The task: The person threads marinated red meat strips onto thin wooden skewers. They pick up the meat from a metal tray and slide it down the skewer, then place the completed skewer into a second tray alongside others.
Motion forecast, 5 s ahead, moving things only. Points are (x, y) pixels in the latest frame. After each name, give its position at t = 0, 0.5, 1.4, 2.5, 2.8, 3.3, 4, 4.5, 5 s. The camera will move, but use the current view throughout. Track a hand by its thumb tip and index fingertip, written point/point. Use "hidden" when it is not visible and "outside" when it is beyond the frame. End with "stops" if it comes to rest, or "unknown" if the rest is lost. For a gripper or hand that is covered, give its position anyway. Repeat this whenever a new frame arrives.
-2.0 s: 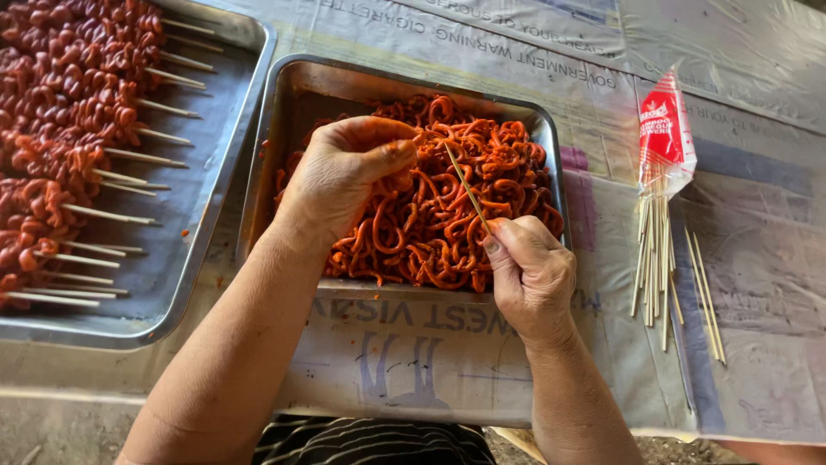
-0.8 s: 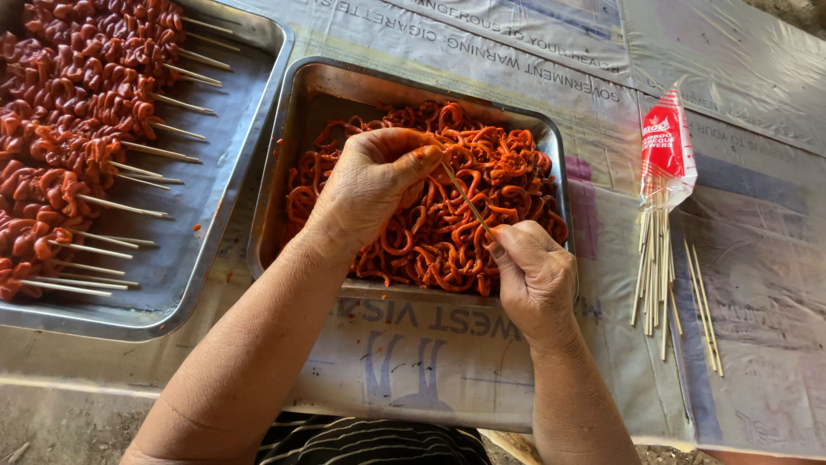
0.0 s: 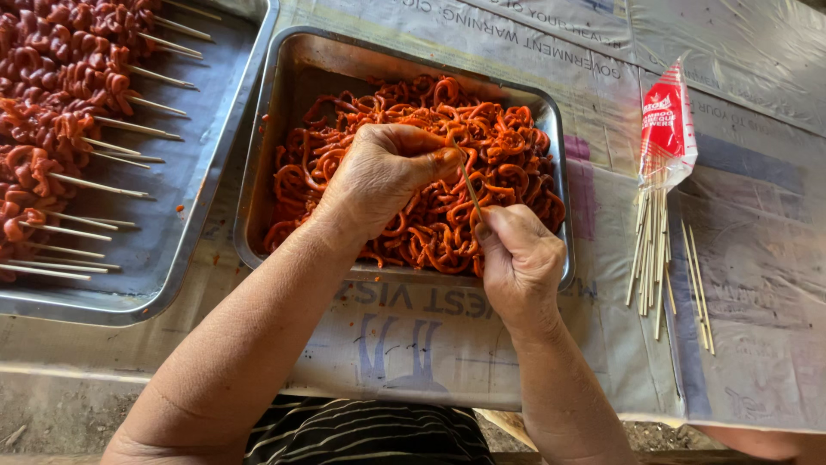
thin wooden skewer: (472, 194) (464, 195) (468, 188) (465, 184) (462, 188) (461, 197) (458, 198) (467, 185) (463, 180)
marinated red meat strip: (449, 158) (434, 144) (432, 137) (424, 140) (428, 138) (437, 156) (436, 153) (439, 150) (457, 164)
left hand: (459, 156)/(460, 152) (414, 112)/(428, 124) (439, 140)/(443, 129) (419, 123)/(427, 107) (426, 131)/(427, 115) (433, 155)/(432, 135) (445, 154)/(447, 114) (441, 132)/(451, 126) (458, 153)/(459, 151)

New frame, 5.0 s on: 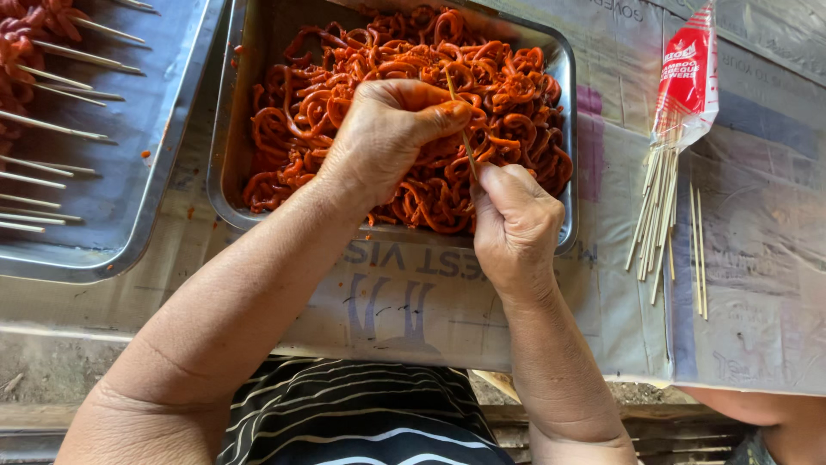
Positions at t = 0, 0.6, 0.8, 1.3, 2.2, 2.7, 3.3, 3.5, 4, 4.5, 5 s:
thin wooden skewer: (466, 139) (473, 142) (468, 142) (468, 145) (485, 150) (476, 154) (464, 160) (463, 160) (476, 153) (468, 156) (470, 159)
marinated red meat strip: (460, 121) (450, 114) (444, 108) (444, 102) (459, 110) (452, 122) (430, 114) (436, 117) (462, 124) (449, 121) (441, 109)
left hand: (462, 108)/(463, 106) (429, 88)/(444, 85) (429, 75)/(439, 82) (426, 69)/(437, 86) (447, 100)/(456, 92) (431, 99)/(445, 83) (423, 80)/(427, 66) (432, 93)/(432, 77) (450, 98)/(437, 66) (421, 77)/(430, 71) (430, 84)/(431, 73)
right hand: (480, 181)/(476, 170) (484, 183)/(484, 175) (484, 186)/(483, 178) (489, 193)/(485, 180) (496, 192)/(496, 184) (492, 190)/(496, 183) (485, 194)/(484, 187) stops

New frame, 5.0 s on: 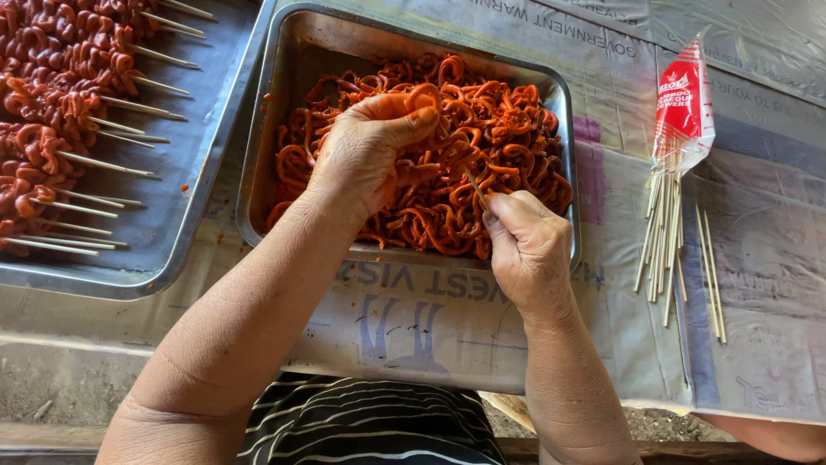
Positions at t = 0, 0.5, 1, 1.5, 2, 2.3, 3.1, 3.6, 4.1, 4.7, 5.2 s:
thin wooden skewer: (470, 176) (469, 180) (474, 175) (475, 176) (470, 179) (469, 182) (459, 177) (452, 142) (456, 135) (535, 104) (572, 80)
marinated red meat strip: (441, 132) (453, 150) (461, 151) (459, 151) (449, 149) (447, 153) (451, 154) (468, 166) (483, 177) (541, 153) (573, 151)
left hand: (429, 110)/(431, 100) (441, 133)/(450, 131) (457, 134)/(465, 106) (452, 132)/(453, 117) (439, 113)/(444, 116) (434, 117)/(438, 124) (444, 123)/(452, 121) (461, 145)/(468, 142) (485, 168)/(492, 160) (436, 232)/(441, 239) (457, 140)/(461, 143)
right hand: (489, 208)/(483, 200) (491, 210)/(486, 201) (493, 205)/(490, 198) (495, 208)/(493, 200) (492, 210)/(489, 203) (486, 213)/(487, 205) (473, 206)/(468, 197) (483, 205)/(476, 186) (487, 202)/(483, 190) (546, 174)/(548, 172) (578, 183)/(574, 178)

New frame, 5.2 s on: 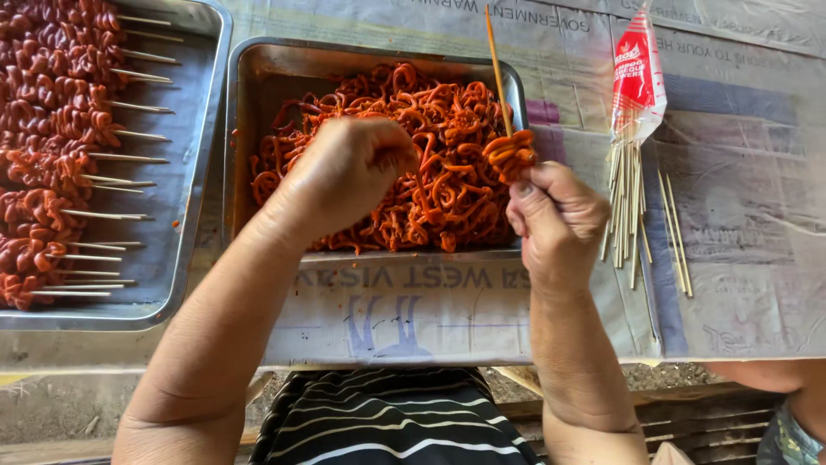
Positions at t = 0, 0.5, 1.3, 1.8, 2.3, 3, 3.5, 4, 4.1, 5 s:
thin wooden skewer: (501, 90) (534, 74) (494, 89) (438, 119) (423, 139) (395, 161) (393, 159) (421, 153) (408, 149) (404, 167)
marinated red meat strip: (511, 154) (533, 131) (500, 139) (463, 164) (451, 181) (426, 196) (425, 197) (438, 184) (431, 187) (432, 196)
marinated red meat strip: (413, 165) (398, 140) (367, 89) (345, 117) (350, 117) (341, 127) (347, 131) (378, 122) (373, 120) (368, 141)
right hand: (520, 182)/(514, 179) (538, 158)/(535, 153) (507, 162)/(507, 164) (475, 182)/(474, 183) (459, 198)/(459, 193) (442, 209)/(444, 211) (441, 208)/(443, 211) (444, 202)/(449, 202) (444, 202)/(447, 204) (449, 209)/(452, 208)

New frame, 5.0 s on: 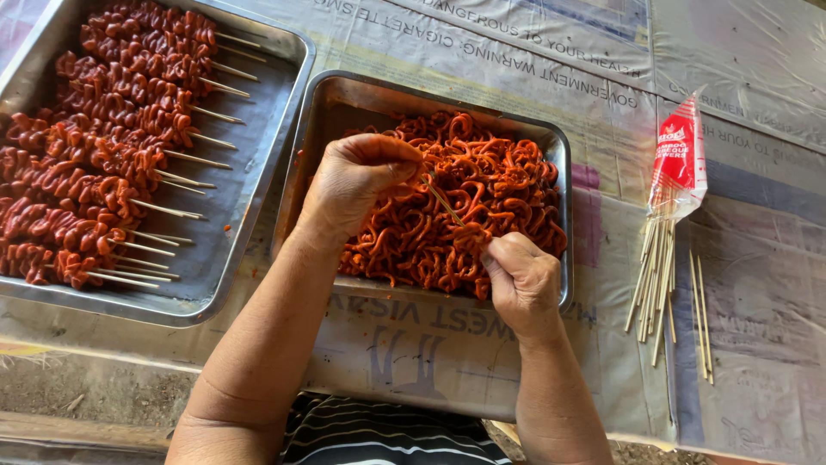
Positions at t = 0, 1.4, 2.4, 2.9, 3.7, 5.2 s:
marinated red meat strip: (418, 178) (411, 177) (413, 166) (417, 159) (409, 170) (414, 175)
left hand: (411, 162)/(414, 150) (418, 165)/(417, 151) (405, 147)/(405, 137) (408, 150)/(411, 110) (403, 150)/(403, 141) (404, 158)/(404, 148)

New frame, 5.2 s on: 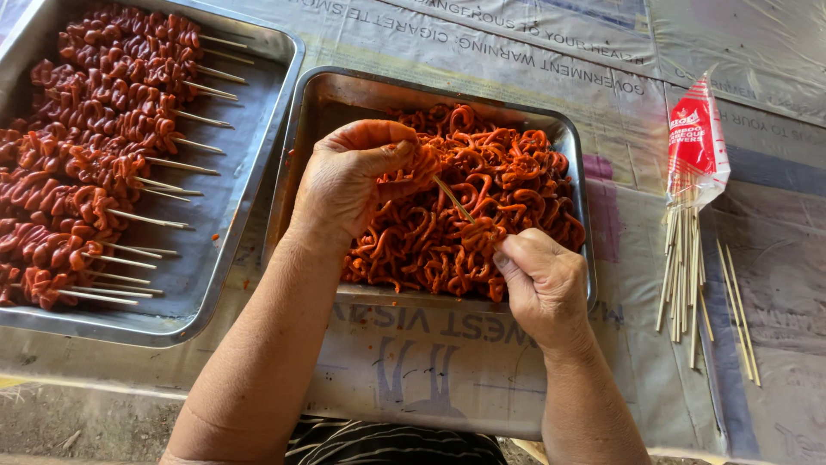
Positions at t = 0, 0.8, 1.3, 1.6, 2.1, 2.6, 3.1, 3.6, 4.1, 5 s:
thin wooden skewer: (453, 199) (467, 190) (451, 199) (448, 205) (450, 200) (477, 190) (456, 200) (456, 202) (460, 200) (455, 207)
marinated red meat strip: (481, 235) (492, 230) (480, 235) (478, 239) (474, 234) (495, 223) (478, 233) stops
marinated red meat strip: (419, 163) (437, 151) (420, 164) (420, 174) (430, 168) (455, 166) (437, 169) (434, 168) (431, 167) (427, 176)
left hand: (407, 144)/(406, 133) (421, 154)/(426, 135) (412, 147)/(409, 129) (417, 161)/(413, 146) (424, 153)/(431, 146) (431, 160)/(440, 169) (405, 136)/(419, 136) (406, 137)/(421, 139) (396, 119)/(411, 119) (403, 137)/(397, 128)

